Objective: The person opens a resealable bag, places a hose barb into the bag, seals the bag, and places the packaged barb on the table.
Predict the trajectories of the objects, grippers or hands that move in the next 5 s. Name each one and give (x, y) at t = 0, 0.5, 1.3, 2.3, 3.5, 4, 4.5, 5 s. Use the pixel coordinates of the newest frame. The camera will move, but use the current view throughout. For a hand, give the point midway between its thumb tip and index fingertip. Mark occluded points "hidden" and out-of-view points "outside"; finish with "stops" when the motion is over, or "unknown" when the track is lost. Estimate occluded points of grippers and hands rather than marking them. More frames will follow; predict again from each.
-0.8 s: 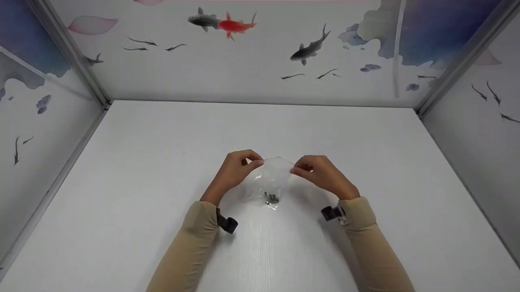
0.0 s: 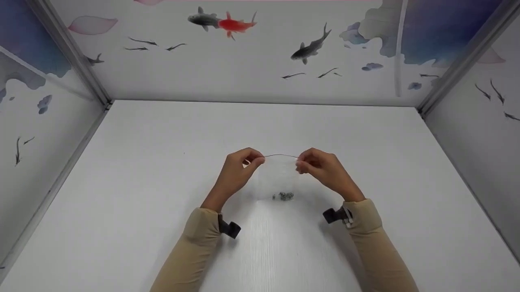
left hand: (269, 160) (270, 160) (274, 163) (279, 166) (278, 167) (271, 161) (265, 151) (265, 152)
right hand: (300, 166) (301, 164) (299, 166) (292, 169) (287, 171) (294, 167) (295, 154) (295, 150)

